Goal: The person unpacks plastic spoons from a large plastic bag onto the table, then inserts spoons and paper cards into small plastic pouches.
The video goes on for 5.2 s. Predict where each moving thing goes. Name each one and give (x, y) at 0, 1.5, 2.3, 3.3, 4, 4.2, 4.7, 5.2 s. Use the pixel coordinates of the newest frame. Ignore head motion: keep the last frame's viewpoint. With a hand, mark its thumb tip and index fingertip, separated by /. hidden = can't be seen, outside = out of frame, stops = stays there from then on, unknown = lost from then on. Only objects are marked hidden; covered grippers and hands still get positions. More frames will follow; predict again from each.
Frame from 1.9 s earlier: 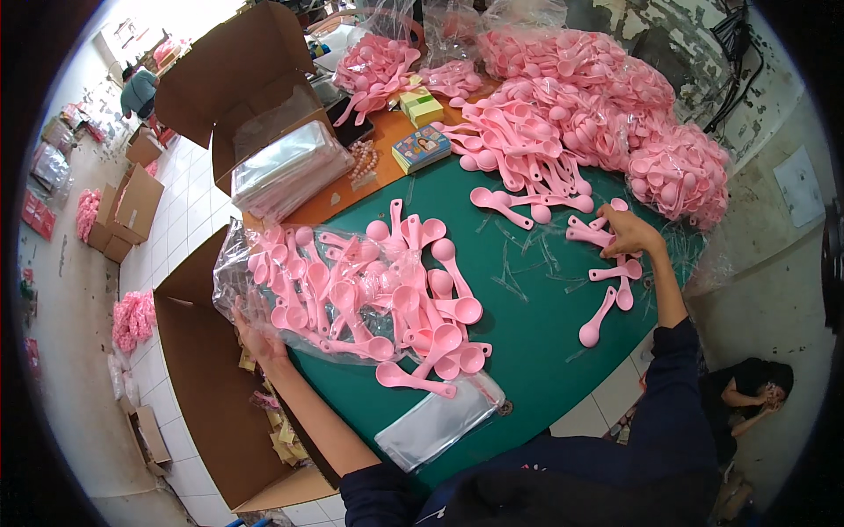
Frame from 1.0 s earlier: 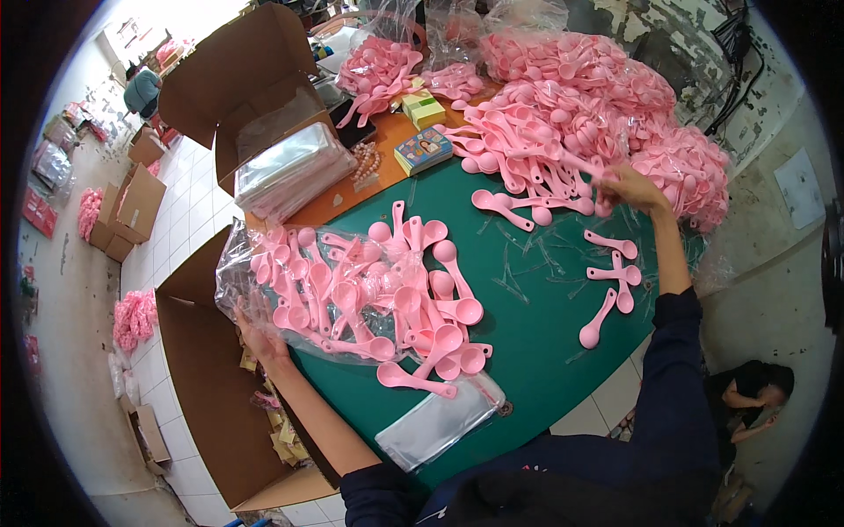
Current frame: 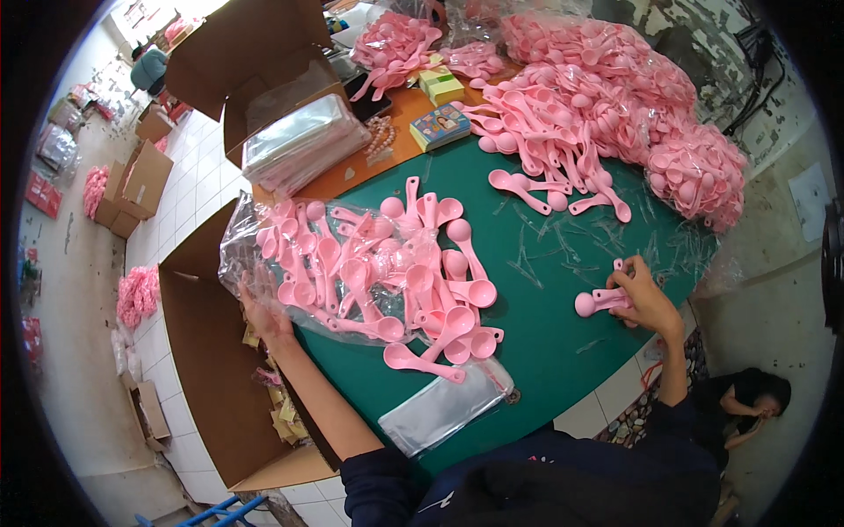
bunch of pink spoons: hidden (430, 264) (467, 242) (484, 202) hidden hidden hidden hidden
bunch of pink spoons: hidden hidden (466, 284) (466, 284) (466, 284) (466, 284) (460, 281) (496, 262)
right hand: (613, 315)/(612, 283) (553, 142)/(544, 136) (491, 243)/(489, 243) (477, 218)/(481, 218) (476, 184)/(459, 172) (457, 210)/(439, 203) (486, 296)/(475, 267) (515, 279)/(508, 274)

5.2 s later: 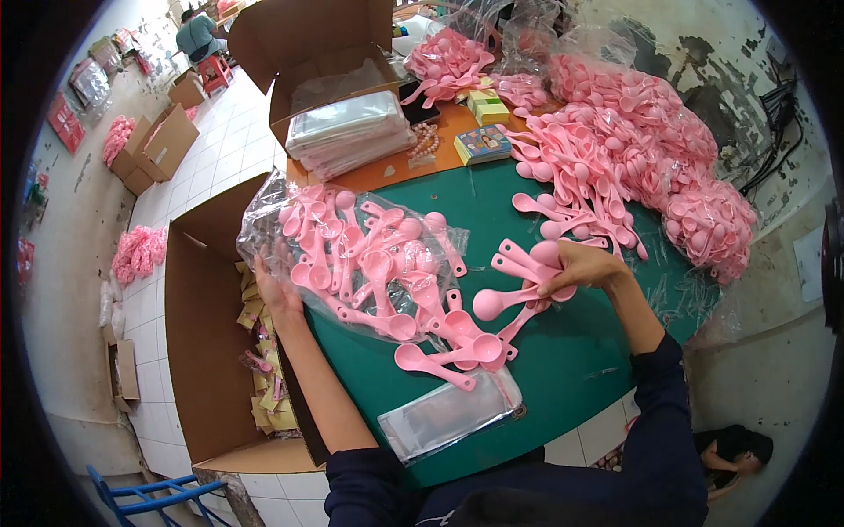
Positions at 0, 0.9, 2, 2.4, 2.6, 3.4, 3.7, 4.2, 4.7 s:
bunch of pink spoons: hidden (531, 317) (558, 301) (548, 302) (551, 301) hidden hidden hidden hidden
bunch of pink spoons: hidden hidden (453, 314) (453, 314) (453, 314) (453, 314) (446, 302) (440, 306) (509, 273)
right hand: (540, 295)/(532, 291) (549, 316)/(534, 305) (572, 317)/(569, 292) (564, 321)/(560, 285) (567, 321)/(565, 295) (561, 242)/(559, 200) (458, 328)/(456, 289) (453, 306)/(436, 297) (504, 292)/(493, 281)

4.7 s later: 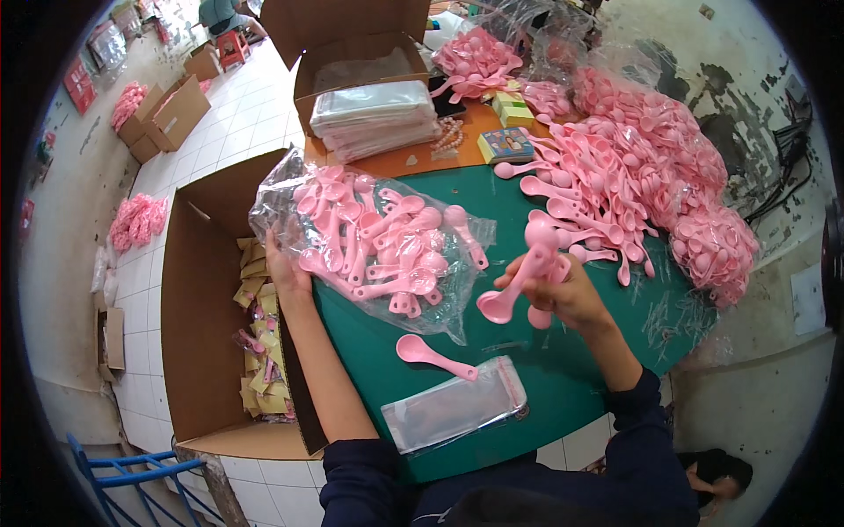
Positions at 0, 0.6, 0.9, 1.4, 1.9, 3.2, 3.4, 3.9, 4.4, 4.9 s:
bunch of pink spoons: hidden hidden (413, 277) (418, 269) (421, 267) (496, 294) (511, 299) (603, 174) (614, 148) (594, 155)
right hand: (522, 290)/(511, 279) (611, 157)/(616, 138) (516, 280)/(493, 269) (428, 294)/(402, 268) (426, 289)/(411, 264) (496, 306)/(485, 301) (511, 311)/(497, 303) (597, 166)/(591, 169) (609, 142)/(604, 142) (604, 149)/(605, 146)

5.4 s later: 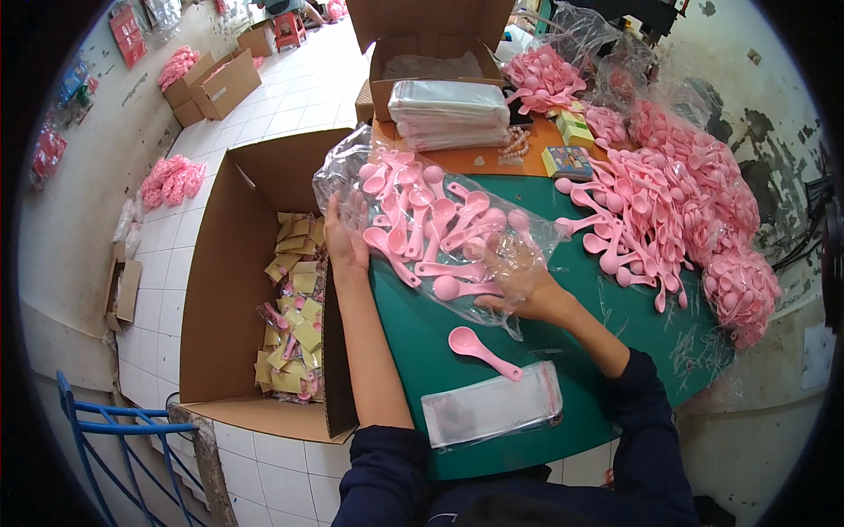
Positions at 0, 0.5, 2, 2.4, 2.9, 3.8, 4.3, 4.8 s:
bunch of pink spoons: hidden hidden (483, 226) (483, 226) (483, 226) (473, 228) (485, 252) (493, 263)
right hand: (482, 296)/(471, 252) (483, 294)/(459, 265) (671, 183)/(669, 153) (533, 255)/(524, 244) (540, 257)/(538, 231) (486, 244)/(473, 210) (504, 261)/(503, 233) (510, 272)/(500, 230)

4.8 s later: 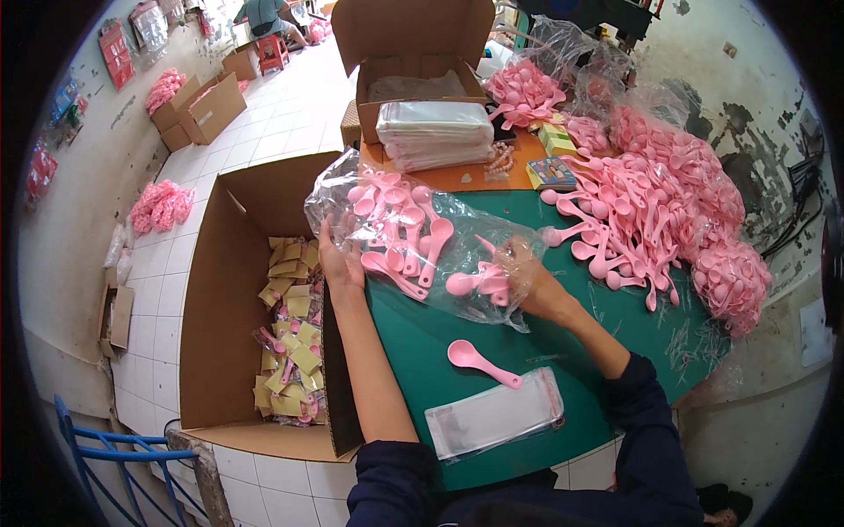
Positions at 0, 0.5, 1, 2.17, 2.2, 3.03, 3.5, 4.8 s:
pink plastic spoon: (483, 364) (483, 364) (483, 364) (498, 267) (493, 265) hidden hidden hidden
bunch of pink spoons: (487, 277) (539, 267) (610, 227) hidden hidden hidden hidden hidden
bunch of pink spoons: hidden hidden hidden (439, 247) (439, 247) (440, 267) (532, 284) hidden
right hand: (504, 284)/(492, 244) (541, 267)/(520, 250) (615, 215)/(594, 214) (513, 283)/(511, 271) (503, 280)/(499, 265) (460, 291)/(437, 261) (525, 297)/(510, 286) (434, 267)/(413, 251)

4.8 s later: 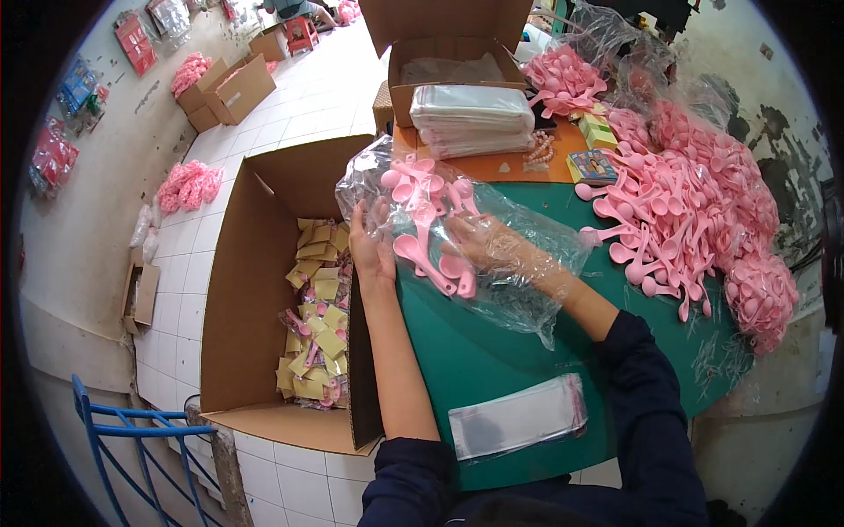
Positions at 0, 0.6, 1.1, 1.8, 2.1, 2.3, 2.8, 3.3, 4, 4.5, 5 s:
bunch of pink spoons: (455, 257) (609, 286) (626, 302) (689, 191) hidden hidden hidden hidden hidden hidden hidden
bunch of pink spoons: hidden (415, 194) (415, 194) (415, 194) (415, 194) (415, 194) (431, 207) (467, 234) (469, 236) (688, 220) hidden
right hand: (466, 259)/(445, 241) (612, 291)/(614, 273) (644, 289)/(636, 286) (699, 199)/(698, 192) (651, 247)/(651, 238) (504, 298)/(484, 262) (447, 244)/(441, 218) (493, 253)/(486, 227) (471, 262)/(463, 229) (688, 238)/(671, 217) (482, 288)/(471, 227)

